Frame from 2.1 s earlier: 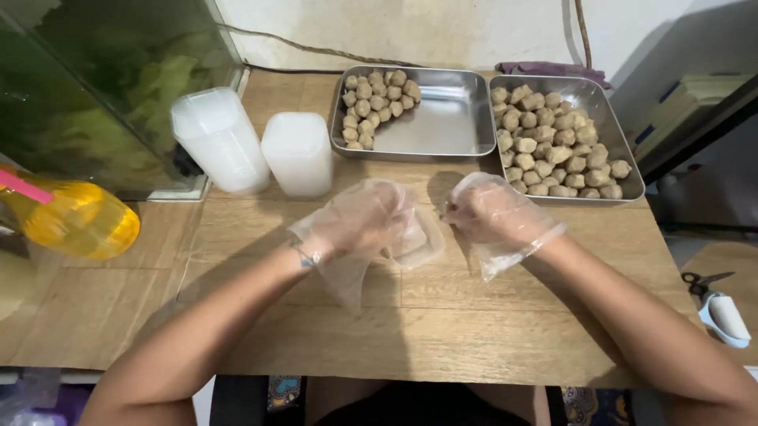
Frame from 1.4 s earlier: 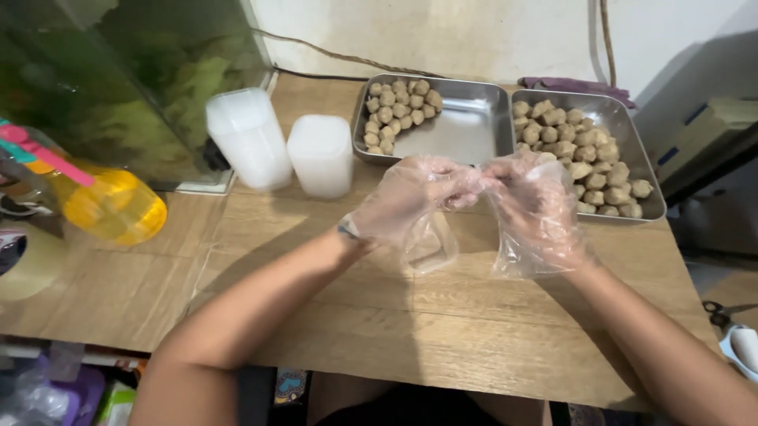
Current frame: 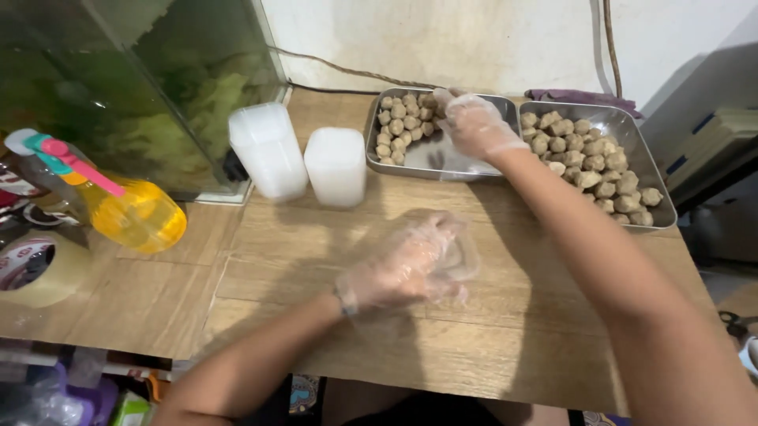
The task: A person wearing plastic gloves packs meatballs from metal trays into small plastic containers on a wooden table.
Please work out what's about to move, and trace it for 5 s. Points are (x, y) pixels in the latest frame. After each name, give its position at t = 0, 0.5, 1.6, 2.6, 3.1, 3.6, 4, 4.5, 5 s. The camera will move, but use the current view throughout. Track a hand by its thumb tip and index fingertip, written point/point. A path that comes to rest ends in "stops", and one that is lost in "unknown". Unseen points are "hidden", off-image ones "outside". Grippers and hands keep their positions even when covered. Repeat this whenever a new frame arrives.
small clear plastic container: (451, 252) (466, 257) (468, 259) (474, 263) (477, 264) (474, 257) (475, 258) (478, 263) (478, 263)
brown meatball: hidden hidden (484, 249) (486, 277) stops
brown meatball: hidden hidden hidden hidden (478, 117) (468, 239) (464, 259) stops
left hand: (459, 302)/(469, 232) (467, 305)/(473, 236) (468, 299)/(465, 212) (470, 303)/(482, 259) (471, 306)/(480, 246) (476, 293)/(476, 207) (476, 307)/(472, 219) (401, 216)/(428, 149) (340, 159)/(355, 117)
right hand: (442, 127)/(438, 114) (447, 140)/(454, 136) (464, 229)/(447, 219) (435, 156)/(445, 150) (467, 135)/(465, 134) (466, 260)/(459, 265) (508, 269)/(502, 268) (540, 196)/(530, 219) (538, 207)/(532, 207)

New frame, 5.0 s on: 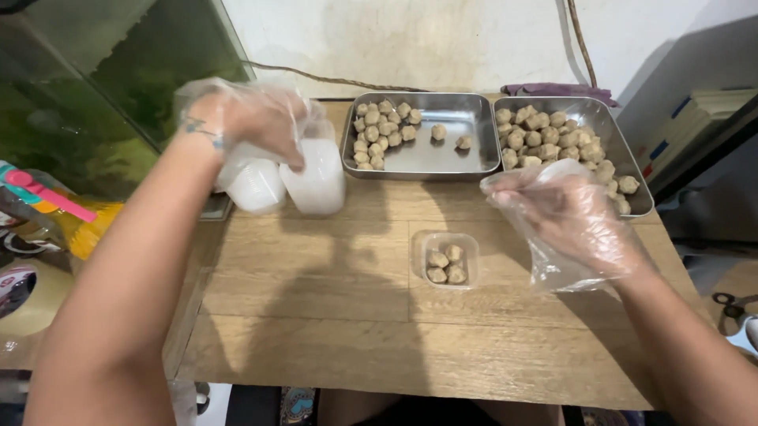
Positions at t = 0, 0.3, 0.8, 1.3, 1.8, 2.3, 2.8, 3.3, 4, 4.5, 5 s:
small clear plastic container: (445, 260) (445, 260) (447, 264) (530, 296) hidden hidden hidden hidden hidden hidden hidden
small clear plastic container: hidden hidden hidden hidden hidden hidden hidden hidden (225, 144) (276, 127) (449, 244)
clear plastic lid: (306, 136) (430, 227) (447, 258) (530, 290) hidden hidden hidden hidden hidden hidden hidden
brown meatball: (464, 143) (464, 143) (464, 143) (464, 143) (464, 143) (464, 143) (464, 143) hidden hidden (469, 131) (482, 187)
left hand: (306, 169)/(320, 127) (426, 260)/(441, 233) (430, 262)/(423, 266) (512, 291)/(509, 285) (431, 240)/(422, 225) (332, 200)/(322, 163) (300, 200)/(301, 154) (310, 197)/(312, 147) (227, 178)/(226, 149) (286, 174)/(284, 105) (455, 281)/(465, 213)
right hand: (499, 204)/(494, 203) (498, 221)/(500, 218) (484, 273)/(459, 254) (448, 174)/(454, 170) (405, 164)/(429, 159) (481, 228)/(475, 184) (520, 232)/(519, 209) (461, 163)/(465, 157) (448, 142)/(439, 148) (468, 142)/(458, 135) (485, 201)/(477, 178)

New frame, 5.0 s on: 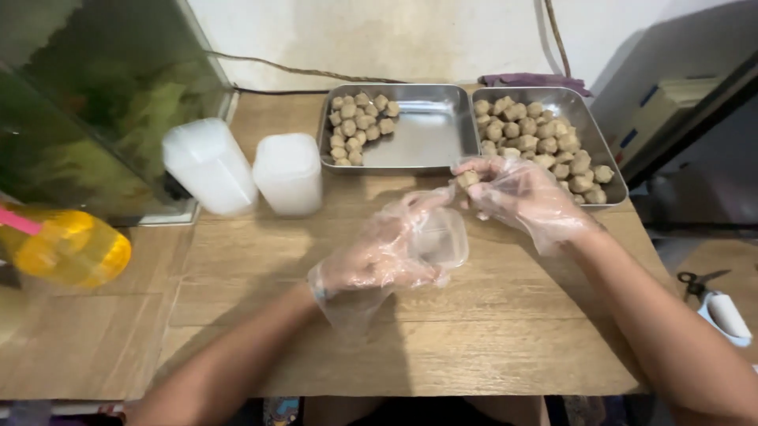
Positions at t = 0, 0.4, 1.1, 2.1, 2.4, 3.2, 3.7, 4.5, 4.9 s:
small clear plastic container: (437, 239) (434, 236) (435, 231) (429, 238) (428, 230) (426, 224) (427, 225) (438, 234) (470, 251)
brown meatball: (468, 180) (452, 198) (410, 245) (410, 245) (410, 245) (410, 245) (410, 245) (422, 245) (461, 262)
brown meatball: (425, 246) (425, 246) (425, 246) (425, 246) (425, 246) (425, 246) (425, 246) (437, 244) (479, 267)
brown meatball: hidden hidden hidden hidden hidden (437, 203) (416, 223) (431, 227) (457, 242)
brown meatball: hidden hidden hidden hidden hidden hidden (433, 220) (446, 224) (478, 247)
left hand: (444, 276)/(453, 207) (442, 280)/(448, 198) (450, 254)/(447, 200) (432, 279)/(438, 198) (429, 275)/(432, 195) (437, 261)/(428, 190) (429, 258)/(421, 188) (441, 269)/(442, 188) (391, 241)/(391, 194)
right hand: (472, 195)/(462, 171) (451, 251)/(422, 215) (451, 225)/(468, 239) (387, 146)/(397, 128) (392, 158)/(402, 141) (442, 221)/(437, 227) (474, 172)/(466, 163) (450, 204)/(445, 220) (467, 213)/(466, 217)

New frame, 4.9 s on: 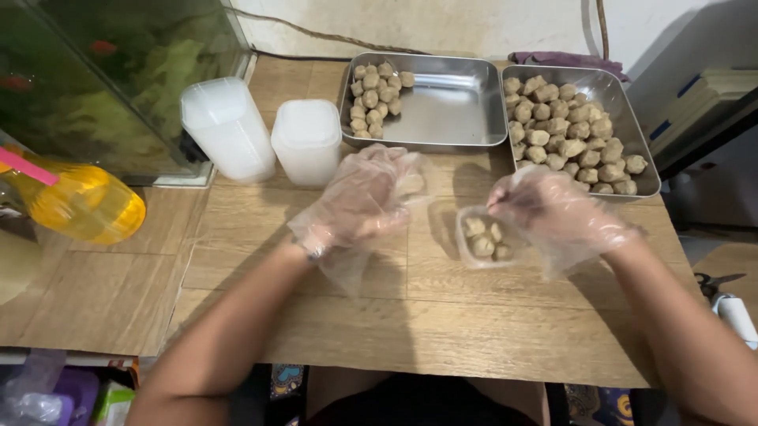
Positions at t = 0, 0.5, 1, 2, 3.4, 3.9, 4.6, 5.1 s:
small clear plastic container: (487, 237) (473, 235) (474, 236) (467, 247) hidden hidden hidden hidden
small clear plastic container: (403, 180) (379, 188) stops
small clear plastic container: hidden hidden hidden hidden hidden (216, 108) (423, 229) (458, 241)
clear plastic lid: hidden (310, 120) (306, 119) (468, 242) hidden hidden hidden hidden
brown meatball: (482, 246) (465, 243) (466, 244) (461, 250) hidden hidden hidden hidden
brown meatball: (502, 252) (484, 249) (485, 250) hidden hidden hidden hidden hidden
brown meatball: (475, 226) (459, 225) (460, 225) (456, 235) hidden hidden hidden hidden
brown meatball: (496, 233) (480, 232) (481, 232) (475, 241) hidden hidden hidden hidden
left hand: (408, 222)/(410, 174) (314, 176)/(310, 118) (292, 155)/(305, 97) (475, 296)/(491, 212) (286, 162)/(275, 100) (214, 143)/(204, 106) (383, 272)/(385, 225) (458, 290)/(467, 209)
right hand: (487, 197)/(486, 201) (478, 213)/(485, 229) (480, 216)/(483, 224) (490, 223)/(480, 225) (481, 155)/(499, 154) (541, 179)/(497, 177) (377, 132)/(371, 126) (383, 132)/(392, 126)

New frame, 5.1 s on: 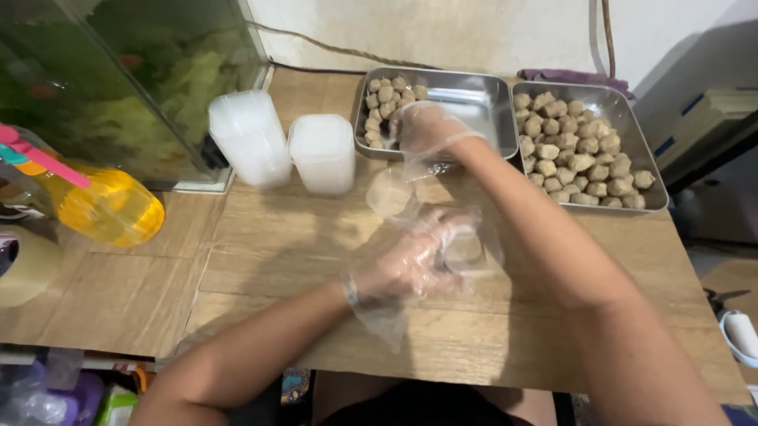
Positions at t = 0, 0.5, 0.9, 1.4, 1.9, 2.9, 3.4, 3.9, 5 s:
left hand: (468, 296)/(478, 217) (462, 277)/(470, 196) (458, 272)/(463, 195) (470, 278)/(481, 204) (459, 281)/(473, 209) (466, 283)/(466, 217) (458, 275)/(473, 195) (386, 188)/(381, 137) (458, 274)/(460, 236)
right hand: (394, 141)/(403, 135) (484, 230)/(480, 227) (491, 219)/(497, 224) (476, 166)/(454, 164) (397, 131)/(410, 124) (478, 222)/(485, 218) (519, 214)/(522, 209) (544, 202)/(522, 191) (516, 213)/(519, 199)

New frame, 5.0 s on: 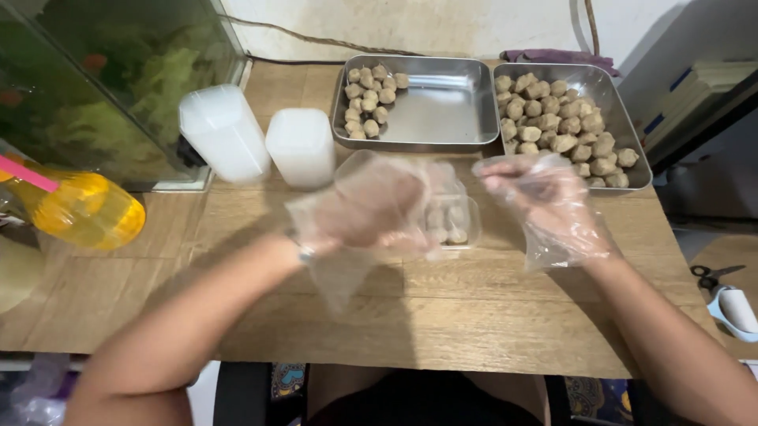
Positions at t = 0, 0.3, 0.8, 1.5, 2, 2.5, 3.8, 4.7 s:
small clear plastic container: (361, 173) (361, 173) (361, 173) (361, 173) (361, 173) (361, 173) (424, 219) (426, 218)
small clear plastic container: (451, 222) (457, 225) (478, 237) hidden hidden hidden hidden hidden
clear plastic lid: (438, 201) (457, 219) (478, 231) hidden hidden hidden hidden hidden
left hand: (434, 256)/(437, 218) (458, 260)/(425, 241) (479, 248)/(484, 210) (342, 134)/(344, 112) (263, 151)/(283, 86) (214, 146)/(204, 111) (408, 247)/(429, 228) (423, 251)/(416, 235)
right hand: (493, 193)/(495, 178) (471, 221)/(464, 208) (459, 207)/(448, 127) (433, 122)/(426, 129) (505, 172)/(479, 168) (451, 173)/(453, 141) (471, 239)/(448, 208) (424, 179)/(428, 171)

